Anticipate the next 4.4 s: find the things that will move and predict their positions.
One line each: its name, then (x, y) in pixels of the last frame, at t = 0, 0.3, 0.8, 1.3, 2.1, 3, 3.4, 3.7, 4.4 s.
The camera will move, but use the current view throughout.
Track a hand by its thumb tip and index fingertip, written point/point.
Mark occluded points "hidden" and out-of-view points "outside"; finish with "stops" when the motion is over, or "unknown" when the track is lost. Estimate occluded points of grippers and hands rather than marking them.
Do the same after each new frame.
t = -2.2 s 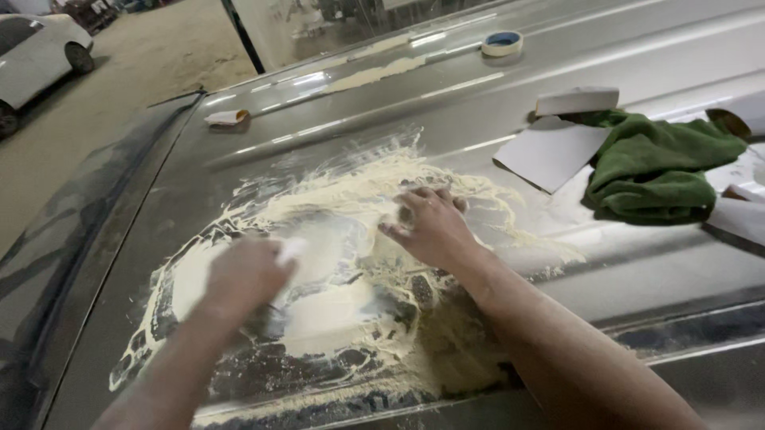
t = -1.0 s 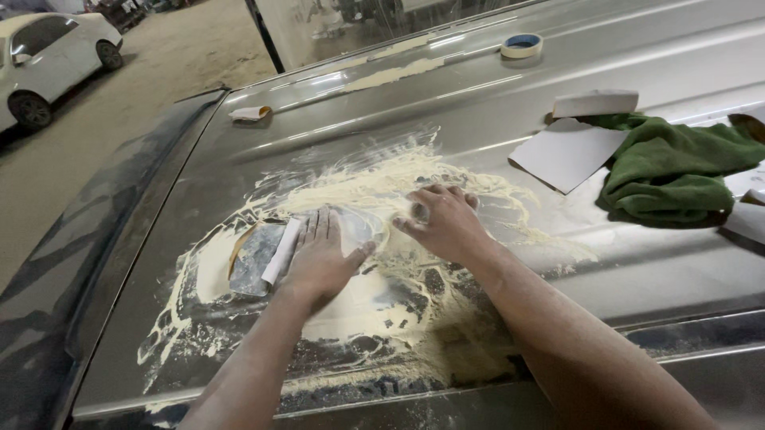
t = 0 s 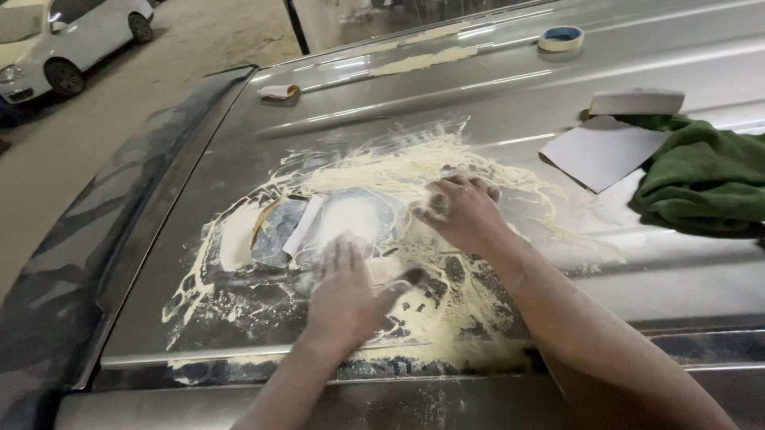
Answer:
sanding block wrapped in sandpaper: (287, 228) (287, 228) (290, 219) (272, 242) (267, 231) (359, 283) (368, 283) (367, 281) (484, 190)
left hand: (403, 282)/(348, 241) (398, 274)/(372, 240) (313, 229)/(273, 206) (286, 256)/(266, 234) (291, 213)/(254, 209) (352, 240)/(359, 255) (353, 248)/(358, 264) (358, 248)/(358, 258) (424, 184)/(385, 160)
right hand: (415, 215)/(427, 191) (416, 214)/(428, 191) (421, 214)/(433, 190) (432, 214)/(444, 188) (440, 218)/(451, 194) (371, 349)/(376, 247) (389, 342)/(377, 253) (367, 313)/(385, 256) (494, 182)/(507, 169)

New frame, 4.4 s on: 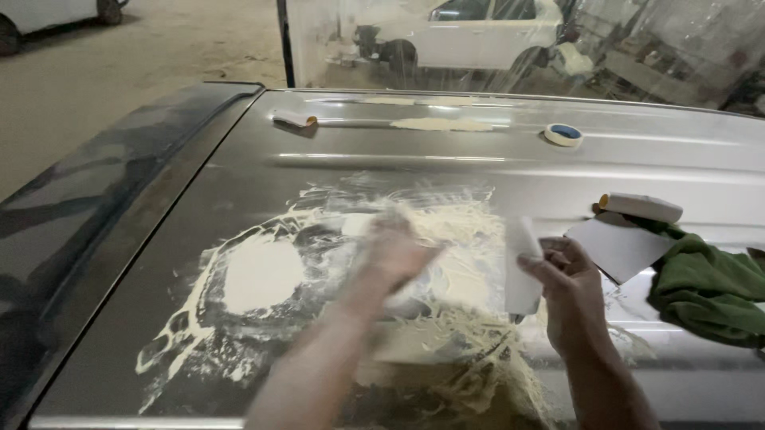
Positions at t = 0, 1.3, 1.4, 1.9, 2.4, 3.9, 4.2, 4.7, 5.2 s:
sanding block wrapped in sandpaper: (525, 268) (510, 276) (516, 280) (536, 286) (419, 349) (403, 325) (408, 329) (422, 341) (454, 343)
left hand: (444, 245)/(401, 212) (432, 331)/(395, 305) (482, 352)/(446, 308) (372, 246)/(378, 243) (335, 245)/(314, 226) (357, 244)/(339, 220) (355, 247)/(336, 223) (349, 243)/(329, 220) (350, 242)/(332, 226)
right hand: (525, 260)/(531, 248) (519, 277)/(517, 250) (529, 273)/(518, 247) (560, 250)/(539, 257) (408, 368)/(410, 353) (385, 323)/(393, 321) (393, 328)/(400, 325) (408, 337)/(414, 336) (436, 339)/(446, 335)

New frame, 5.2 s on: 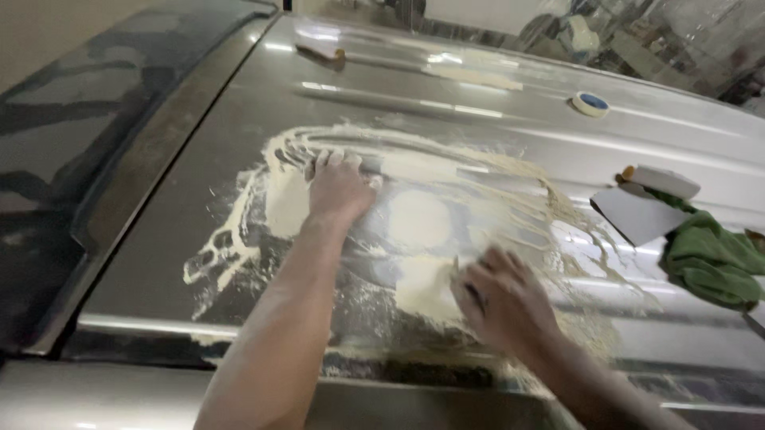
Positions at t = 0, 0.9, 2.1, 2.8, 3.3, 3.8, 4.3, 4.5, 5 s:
sanding block wrapped in sandpaper: (473, 290) (477, 290) (419, 278) (402, 259) (407, 281) (449, 295) (459, 300) (497, 308) (379, 256)
left hand: (379, 184)/(359, 165) (387, 182)/(365, 160) (382, 190)/(364, 168) (383, 187)/(369, 163) (390, 189)/(371, 167) (396, 189)/(379, 160) (381, 190)/(362, 155) (383, 189)/(363, 156) (369, 162)/(349, 150)
right hand: (457, 285)/(464, 283) (457, 285)/(460, 282) (405, 277)/(413, 273) (394, 268)/(401, 257) (401, 292)/(403, 280) (431, 318)/(430, 299) (446, 318)/(443, 301) (489, 327)/(489, 312) (373, 253)/(376, 247)

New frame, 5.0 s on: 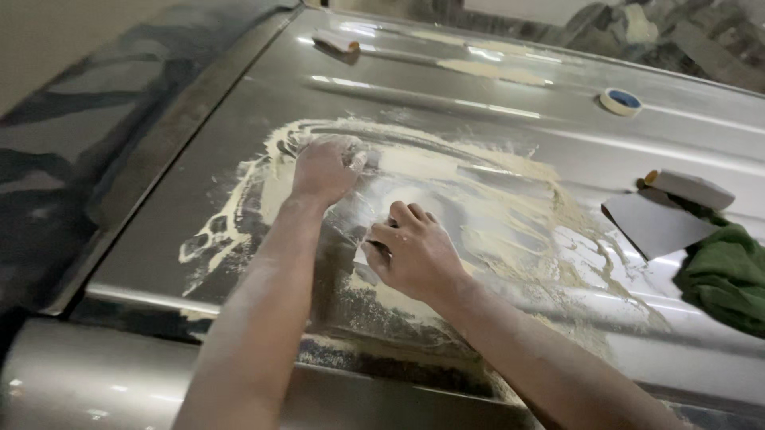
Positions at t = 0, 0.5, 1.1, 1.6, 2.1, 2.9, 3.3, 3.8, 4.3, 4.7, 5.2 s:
sanding block wrapped in sandpaper: (378, 251) (368, 229) (409, 260) (384, 219) (383, 219) (405, 267) (425, 277) (455, 283) (455, 286) (409, 278) (379, 265)
left hand: (373, 157)/(356, 145) (294, 217)/(255, 185) (256, 221)/(218, 194) (242, 217)/(208, 193) (237, 217)/(203, 193) (234, 220)/(203, 199) (232, 218)/(200, 195) (228, 217)/(197, 194) (231, 217)/(200, 195) (230, 219)/(197, 200) (226, 214)/(188, 192)
right hand: (371, 248)/(376, 241) (367, 218)/(363, 202) (414, 259)/(409, 238) (374, 213)/(376, 198) (374, 210)/(377, 200) (398, 272)/(396, 252) (419, 279)/(417, 258) (447, 275)/(446, 255) (451, 289)/(448, 263) (407, 271)/(406, 259) (379, 264)/(384, 261)

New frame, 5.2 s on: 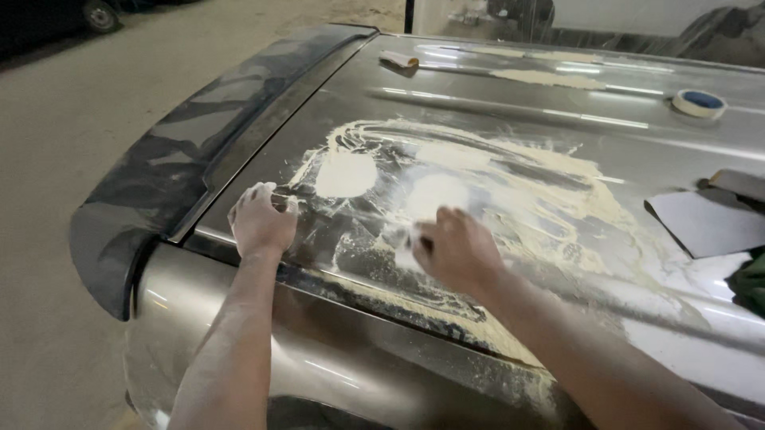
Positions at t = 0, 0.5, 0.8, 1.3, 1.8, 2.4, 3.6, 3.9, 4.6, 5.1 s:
sanding block wrapped in sandpaper: (417, 247) (555, 224) (556, 218) (557, 228) (546, 222) (545, 223) (543, 219) (550, 222) (472, 249) (459, 221)
left hand: (297, 193)/(273, 176) (453, 267)/(408, 225) (540, 306)/(495, 238) (444, 265)/(413, 226) (538, 319)/(491, 249) (447, 293)/(410, 227) (497, 331)/(480, 246) (432, 289)/(423, 229) (340, 215)/(318, 185) (321, 205)/(299, 180)
right hand: (416, 245)/(423, 245) (584, 196)/(564, 194) (589, 193)/(567, 193) (587, 204)/(564, 201) (576, 198)/(552, 200) (578, 188)/(555, 193) (581, 183)/(561, 190) (563, 198)/(560, 188) (463, 272)/(471, 234) (450, 237)/(455, 211)

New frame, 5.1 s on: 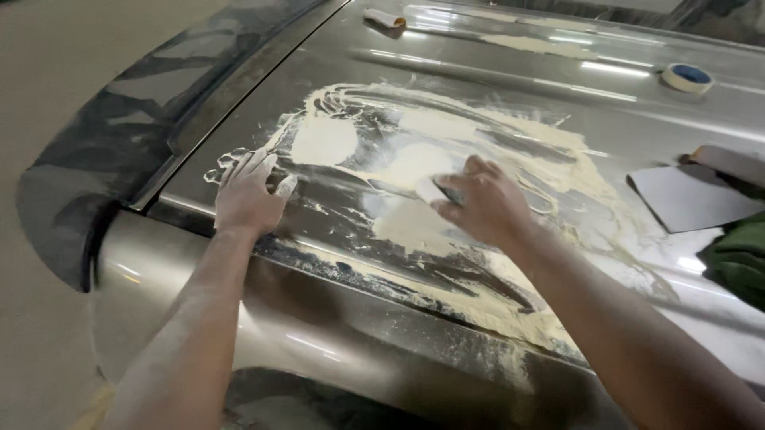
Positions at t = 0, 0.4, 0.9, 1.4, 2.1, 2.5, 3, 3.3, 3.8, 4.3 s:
sanding block wrapped in sandpaper: (442, 192) (449, 187) (471, 203) (482, 227) (432, 206) (415, 231) (478, 244) (417, 210) stops
right hand: (432, 209)/(438, 183) (443, 203)/(448, 175) (469, 222)/(472, 194) (467, 246)/(472, 212) (430, 227)/(429, 198) (419, 254)/(405, 219) (472, 276)/(455, 239) (418, 229)/(408, 200) (409, 222)/(406, 195) (413, 224)/(407, 197)

